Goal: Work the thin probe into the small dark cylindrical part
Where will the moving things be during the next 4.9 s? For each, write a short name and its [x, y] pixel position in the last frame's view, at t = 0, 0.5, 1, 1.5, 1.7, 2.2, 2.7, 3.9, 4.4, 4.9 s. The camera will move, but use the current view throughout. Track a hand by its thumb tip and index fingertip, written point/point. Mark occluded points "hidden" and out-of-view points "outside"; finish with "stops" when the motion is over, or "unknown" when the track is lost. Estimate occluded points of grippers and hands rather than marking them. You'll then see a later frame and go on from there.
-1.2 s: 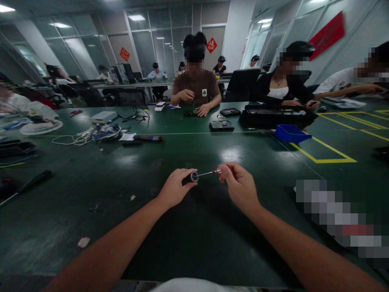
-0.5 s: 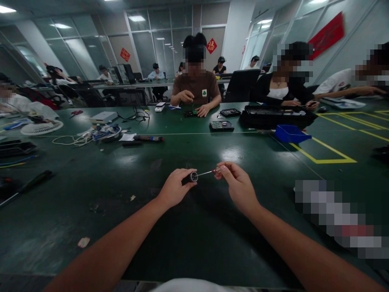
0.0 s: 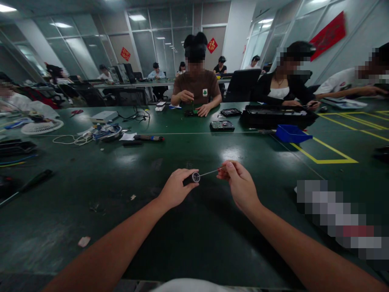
right hand: [227, 162]/[222, 165] [218, 170]/[218, 174] [222, 168]/[219, 166] [228, 161]/[224, 165] [227, 163]/[223, 165] [220, 167]/[219, 169] [221, 168]/[217, 168] [218, 169]/[218, 174] [221, 169]/[215, 171] [219, 167]/[219, 167]

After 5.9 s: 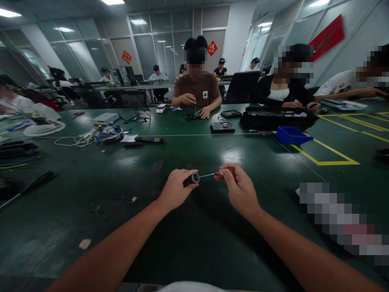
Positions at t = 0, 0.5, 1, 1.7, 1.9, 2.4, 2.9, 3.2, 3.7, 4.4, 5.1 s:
right hand: [224, 168]/[220, 169] [222, 168]/[220, 169] [219, 176]/[215, 180] [220, 172]/[216, 170] [223, 165]/[219, 168] [226, 165]/[222, 168] [222, 170]/[219, 170] [217, 172]/[217, 177] [219, 172]/[213, 166] [223, 162]/[221, 170] [224, 169]/[220, 169]

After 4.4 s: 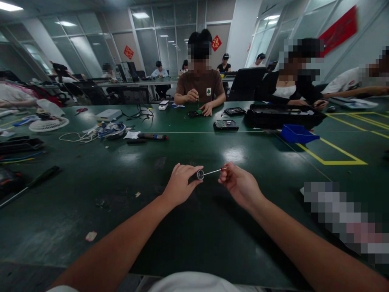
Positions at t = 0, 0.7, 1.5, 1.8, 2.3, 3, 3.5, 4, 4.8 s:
right hand: [228, 160]/[225, 167] [228, 166]/[224, 166] [221, 168]/[222, 174] [222, 173]/[219, 177] [226, 168]/[218, 161] [231, 161]/[228, 163] [223, 167]/[223, 171] [224, 167]/[220, 172] [227, 162]/[226, 169]

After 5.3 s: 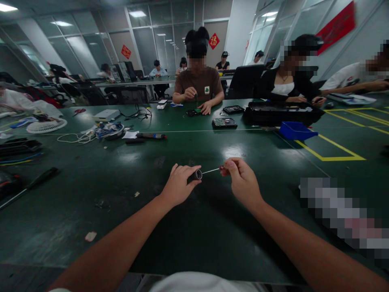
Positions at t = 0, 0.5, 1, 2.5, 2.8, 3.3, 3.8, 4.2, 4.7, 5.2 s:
right hand: [228, 160]/[224, 164] [227, 163]/[222, 165] [220, 164]/[220, 170] [228, 157]/[225, 162] [225, 160]/[221, 163] [222, 163]/[218, 170] [225, 159]/[224, 164] [224, 160]/[222, 163] [222, 161]/[221, 166] [223, 160]/[221, 167]

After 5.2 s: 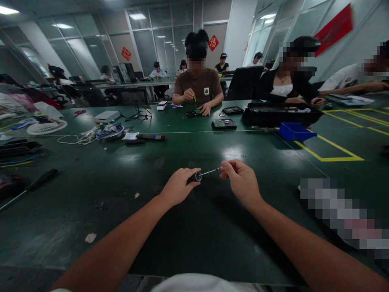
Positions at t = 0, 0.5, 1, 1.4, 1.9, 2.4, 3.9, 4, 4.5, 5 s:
right hand: [222, 161]/[220, 168] [219, 164]/[214, 170] [222, 160]/[221, 166] [222, 159]/[221, 164] [222, 161]/[220, 164] [218, 167]/[216, 169] [224, 159]/[222, 164] [223, 160]/[221, 164] [219, 165]/[220, 172] [219, 166]/[214, 169]

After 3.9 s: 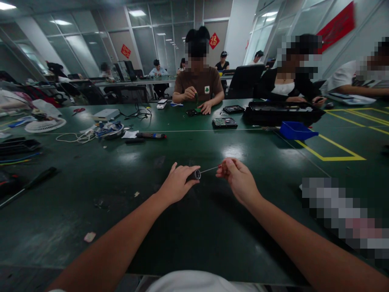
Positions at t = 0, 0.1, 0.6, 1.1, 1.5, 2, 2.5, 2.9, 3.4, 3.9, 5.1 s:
right hand: [225, 158]/[223, 163] [224, 159]/[222, 163] [219, 164]/[221, 171] [220, 165]/[215, 167] [223, 163]/[217, 165] [226, 158]/[226, 166] [223, 161]/[221, 166] [223, 162]/[221, 166] [223, 163]/[220, 167] [221, 168]/[215, 173] [224, 159]/[222, 165]

